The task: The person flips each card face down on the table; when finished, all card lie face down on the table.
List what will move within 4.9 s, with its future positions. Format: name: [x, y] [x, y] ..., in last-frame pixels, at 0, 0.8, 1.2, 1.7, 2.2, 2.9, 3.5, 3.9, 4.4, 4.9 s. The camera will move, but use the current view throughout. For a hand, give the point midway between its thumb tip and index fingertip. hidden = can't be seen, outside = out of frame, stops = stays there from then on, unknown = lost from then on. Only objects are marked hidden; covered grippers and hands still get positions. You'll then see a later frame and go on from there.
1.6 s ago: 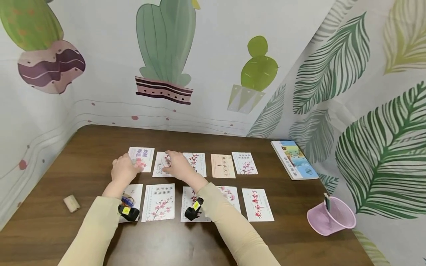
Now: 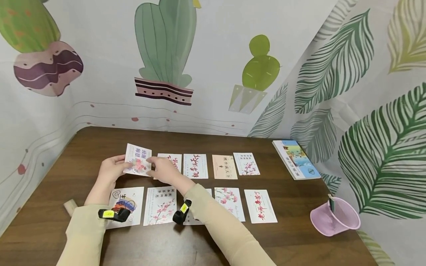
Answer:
left hand: [130, 160] [140, 154] [140, 158] [132, 164] [131, 166] [133, 163] [160, 169] stops
right hand: [145, 166] [135, 150] [147, 154] [151, 160] [149, 162] [161, 158] [182, 156] [180, 157] [177, 157] [176, 155]

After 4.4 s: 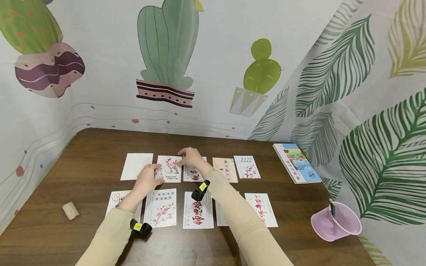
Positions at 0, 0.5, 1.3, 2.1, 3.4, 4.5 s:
left hand: [162, 173] [162, 173] [162, 173] [173, 158] [159, 156] [154, 163]
right hand: [178, 159] [177, 157] [178, 165] [176, 161] [172, 163] [171, 166]

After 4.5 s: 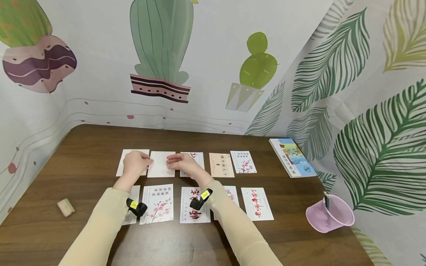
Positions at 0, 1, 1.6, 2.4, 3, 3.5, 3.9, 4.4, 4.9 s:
white card with red calligraphy: [192, 164] [192, 164] [192, 164] [193, 163] [193, 163] [194, 159] [196, 155] [199, 154] [198, 158]
left hand: [151, 159] [184, 163] [185, 164] [185, 162] [185, 162] [187, 160] [196, 158] [201, 160] [200, 162]
right hand: [167, 162] [205, 161] [203, 165] [203, 165] [202, 165] [200, 162] [199, 156] [201, 155] [207, 156]

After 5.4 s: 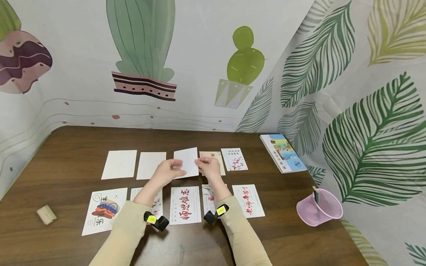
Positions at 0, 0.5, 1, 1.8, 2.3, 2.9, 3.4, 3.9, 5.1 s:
peach card with dark lettering: [212, 163] [212, 163] [212, 163] [212, 163] [212, 163] [213, 163] [213, 163] [214, 160] [214, 153]
left hand: [184, 167] [182, 169] [181, 170] [183, 166] [196, 166] [206, 163] [205, 161] [206, 157] [211, 155]
right hand: [196, 160] [195, 163] [196, 163] [201, 159] [220, 160] [223, 162] [222, 163] [222, 163] [215, 154]

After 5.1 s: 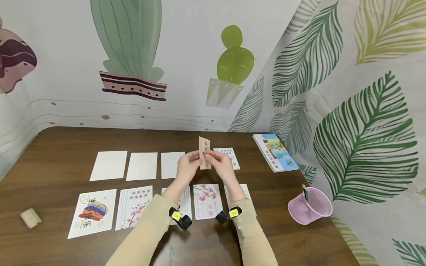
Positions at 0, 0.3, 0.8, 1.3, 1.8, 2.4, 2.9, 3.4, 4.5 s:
peach card with dark lettering: [205, 153] [205, 152] [205, 153] [204, 160] [203, 161] [202, 163] [201, 163] stops
left hand: [203, 155] [207, 156] [210, 158] [204, 161] [201, 165] [201, 167] [200, 168] [208, 164] [223, 164]
right hand: [207, 154] [209, 152] [212, 152] [214, 156] [213, 157] [214, 159] [214, 160] [221, 159] [239, 160]

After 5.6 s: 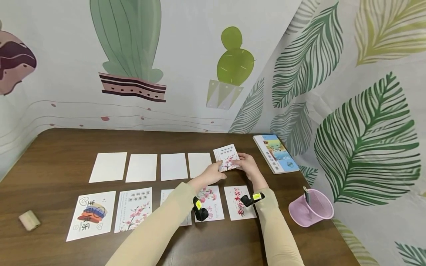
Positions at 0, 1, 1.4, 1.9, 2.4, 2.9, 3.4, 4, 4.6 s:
left hand: [225, 168] [227, 154] [228, 153] [224, 154] [221, 160] [217, 162] [220, 165] [220, 166] [166, 166]
right hand: [235, 157] [228, 158] [224, 159] [231, 158] [237, 160] [238, 162] [238, 162] [235, 159] [201, 162]

